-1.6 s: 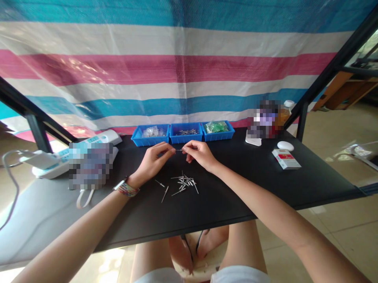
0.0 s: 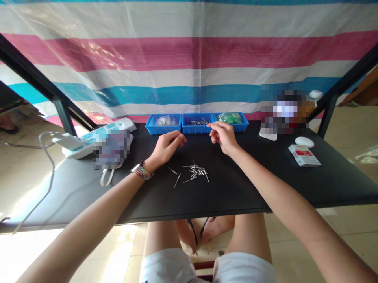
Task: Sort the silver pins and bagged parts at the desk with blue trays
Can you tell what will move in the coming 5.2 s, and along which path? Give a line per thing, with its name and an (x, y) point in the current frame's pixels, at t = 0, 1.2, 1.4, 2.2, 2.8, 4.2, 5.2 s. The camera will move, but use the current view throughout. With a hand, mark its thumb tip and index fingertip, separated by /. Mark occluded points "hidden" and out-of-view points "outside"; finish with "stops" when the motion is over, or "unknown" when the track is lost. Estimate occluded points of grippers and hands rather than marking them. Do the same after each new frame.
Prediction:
silver pin: hidden (192, 146) (192, 144) (192, 139) (192, 138) hidden hidden
left hand: (184, 135)/(185, 144) (191, 146)/(189, 147) (190, 145)/(189, 145) (188, 139)/(186, 145) (187, 137)/(185, 148) (192, 144)/(189, 145) (191, 140)/(187, 138)
right hand: (209, 125)/(207, 126) (192, 148)/(196, 142) (193, 144)/(197, 140) (195, 136)/(197, 139) (196, 138)/(199, 137) (191, 145)/(192, 146) (195, 138)/(198, 141)

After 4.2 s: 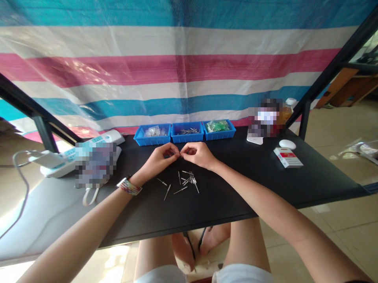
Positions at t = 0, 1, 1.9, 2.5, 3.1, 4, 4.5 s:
silver pin: (180, 154) (181, 148) (196, 129) hidden hidden hidden hidden
silver pin: hidden hidden hidden (184, 172) (180, 154) (181, 148) (179, 147)
left hand: (182, 154)/(179, 155) (179, 150)/(176, 149) (177, 156)/(175, 159) (181, 172)/(176, 173) (179, 157)/(177, 158) (178, 150)/(174, 152) (176, 148)/(173, 156)
right hand: (181, 155)/(182, 156) (184, 148)/(187, 151) (199, 131)/(202, 133) (193, 145)/(188, 147) (185, 156)/(183, 155) (183, 146)/(187, 151) (181, 150)/(185, 148)

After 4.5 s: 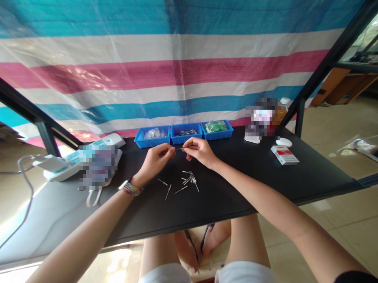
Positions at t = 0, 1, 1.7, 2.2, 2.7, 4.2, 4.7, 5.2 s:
silver pin: (178, 148) (185, 142) hidden hidden hidden hidden hidden hidden
silver pin: hidden hidden (186, 161) (181, 154) (177, 150) (190, 131) hidden hidden
silver pin: (163, 182) (163, 182) (163, 182) (163, 182) (163, 182) (163, 182) (161, 182) (173, 169)
left hand: (176, 149)/(173, 157) (179, 153)/(176, 158) (183, 165)/(187, 162) (181, 153)/(175, 154) (179, 148)/(171, 153) (173, 147)/(172, 156) (169, 144)/(169, 153) (172, 146)/(171, 154)
right hand: (180, 150)/(185, 148) (189, 141)/(191, 141) (199, 137)/(195, 139) (182, 158)/(182, 154) (178, 153)/(181, 152) (194, 133)/(193, 134) (166, 183)/(164, 185) (180, 168)/(178, 171)

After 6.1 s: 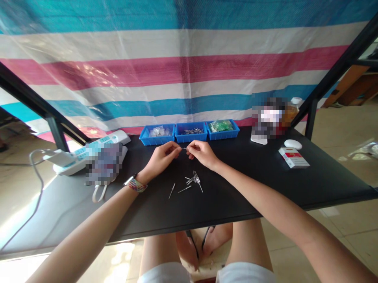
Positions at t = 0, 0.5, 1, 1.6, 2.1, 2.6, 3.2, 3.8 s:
silver pin: hidden hidden hidden hidden (192, 180) (186, 169) (188, 155) (186, 151)
left hand: (182, 149)/(180, 153) (182, 149)/(180, 156) (179, 145)/(180, 153) (182, 152)/(181, 159) (182, 156)/(183, 160) (184, 156)/(183, 160) (186, 157)/(184, 156) (183, 154)/(186, 153)
right hand: (184, 148)/(188, 151) (187, 147)/(190, 146) (190, 145)/(191, 145) (194, 165)/(192, 167) (197, 178)/(194, 180) (192, 168)/(191, 168) (188, 158)/(192, 157) (190, 154)/(188, 151)

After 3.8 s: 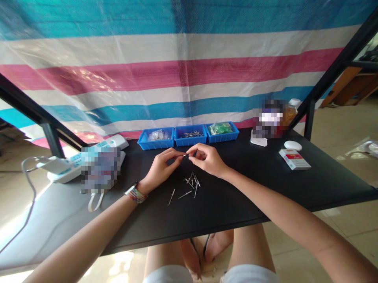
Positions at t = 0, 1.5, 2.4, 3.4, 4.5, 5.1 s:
silver pin: hidden hidden hidden (191, 179) (185, 157) (191, 141)
left hand: (183, 158)/(186, 157) (181, 156)/(178, 161) (189, 175)/(194, 171) (189, 178)/(188, 179) (183, 158)/(180, 162) (184, 159)/(181, 166)
right hand: (190, 158)/(188, 155) (190, 161)/(190, 158) (206, 143)/(200, 145) (201, 152)/(197, 155) (189, 155)/(192, 160) (194, 143)/(194, 143)

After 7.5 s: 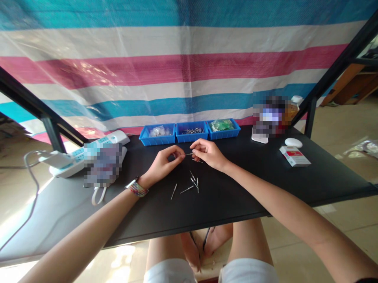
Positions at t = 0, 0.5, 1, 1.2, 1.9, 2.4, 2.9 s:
silver pin: hidden (198, 168) (198, 168) (198, 168) (198, 168) (196, 167) (189, 160)
right hand: (190, 153)/(192, 149) (191, 156)/(193, 152) (189, 154)/(193, 154) (189, 154)/(193, 151) (203, 141)/(200, 140) (197, 168)/(197, 168) (192, 160)/(194, 157)

